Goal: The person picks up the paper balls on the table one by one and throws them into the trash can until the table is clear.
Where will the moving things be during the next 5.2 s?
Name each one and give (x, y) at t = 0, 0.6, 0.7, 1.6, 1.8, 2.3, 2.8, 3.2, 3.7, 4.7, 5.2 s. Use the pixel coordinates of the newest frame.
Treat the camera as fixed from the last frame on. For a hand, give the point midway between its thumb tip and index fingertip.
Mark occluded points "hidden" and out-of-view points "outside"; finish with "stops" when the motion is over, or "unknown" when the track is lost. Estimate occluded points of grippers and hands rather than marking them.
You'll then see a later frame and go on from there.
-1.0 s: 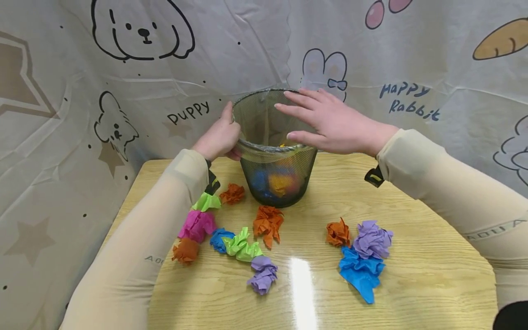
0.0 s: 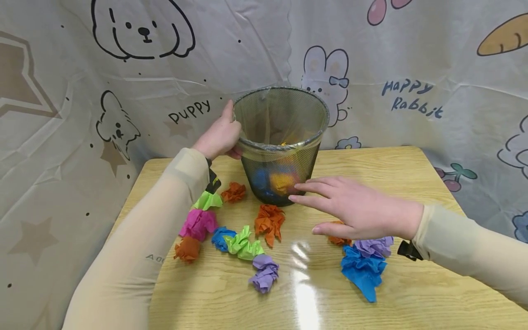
orange crumpled paper ball: (339, 239) (339, 239) (339, 239) (335, 238) (335, 239) (334, 239) (332, 221) (339, 204) (349, 179) (352, 120) (328, 105)
right hand: (294, 211) (314, 222) (316, 223) (324, 235) (325, 236) (324, 235) (326, 220) (331, 203) (338, 181) (341, 125) (315, 109)

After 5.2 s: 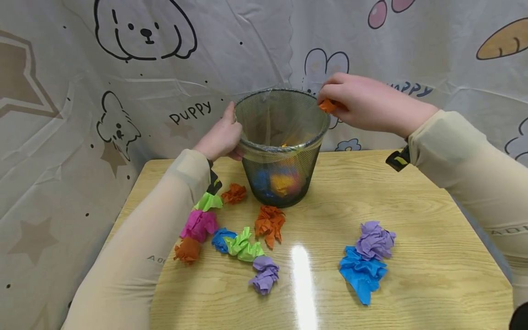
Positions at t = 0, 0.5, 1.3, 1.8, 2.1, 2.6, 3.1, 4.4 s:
orange crumpled paper ball: (330, 106) (310, 105) (299, 123) hidden hidden hidden hidden hidden
right hand: (317, 111) (299, 111) (284, 118) (284, 113) (288, 111) (323, 125) (344, 164) (357, 235)

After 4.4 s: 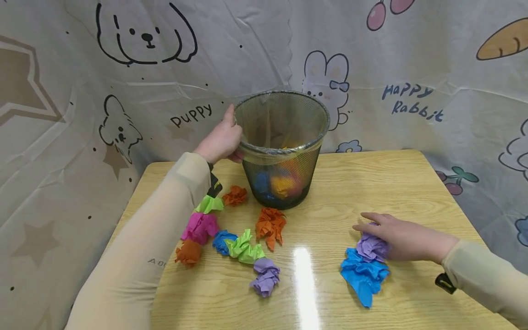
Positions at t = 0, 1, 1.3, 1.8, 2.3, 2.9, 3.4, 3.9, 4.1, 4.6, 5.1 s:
purple crumpled paper ball: (373, 247) (371, 246) (370, 243) (366, 228) (357, 195) (349, 155) (338, 127) (313, 116) (303, 117) (290, 123) (287, 126)
right hand: (358, 236) (356, 239) (356, 236) (354, 224) (345, 191) (338, 147) (330, 122) (307, 113) (297, 115) (285, 121) (282, 124)

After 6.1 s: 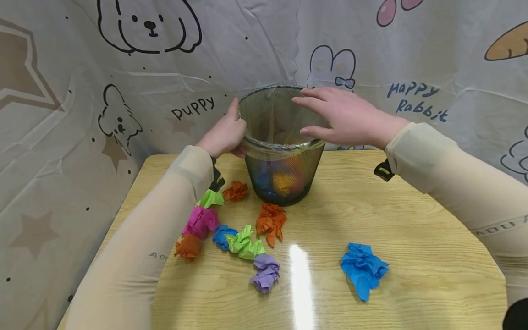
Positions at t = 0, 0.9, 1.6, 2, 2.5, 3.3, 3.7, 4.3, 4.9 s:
large blue crumpled paper ball: (364, 269) (364, 269) (364, 269) (364, 269) (359, 270) (355, 261) (356, 259) (356, 256) (351, 221)
right hand: (291, 117) (319, 165) (330, 240) (334, 258) (334, 263) (340, 254) (342, 253) (343, 252) (338, 220)

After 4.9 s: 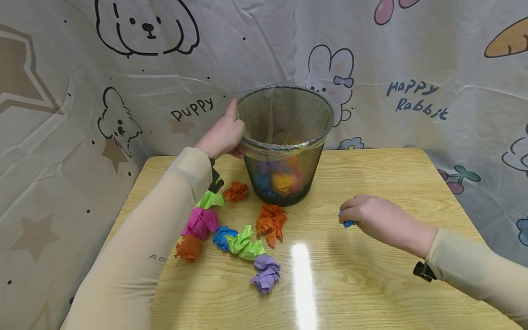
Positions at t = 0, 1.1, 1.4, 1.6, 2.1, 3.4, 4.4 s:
large blue crumpled paper ball: (348, 222) (344, 151) (342, 138) (339, 129) (321, 110) (294, 122) (297, 146)
right hand: (337, 220) (333, 153) (333, 138) (331, 128) (310, 110) (285, 119) (315, 94)

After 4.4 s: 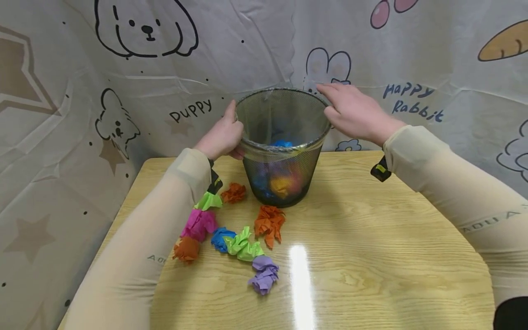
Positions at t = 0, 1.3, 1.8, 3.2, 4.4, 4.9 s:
black mesh trash can: (282, 148) (295, 150) stops
left hand: (231, 113) (247, 111) (247, 101) (236, 182) (242, 195) (242, 194)
right hand: (313, 95) (322, 100) stops

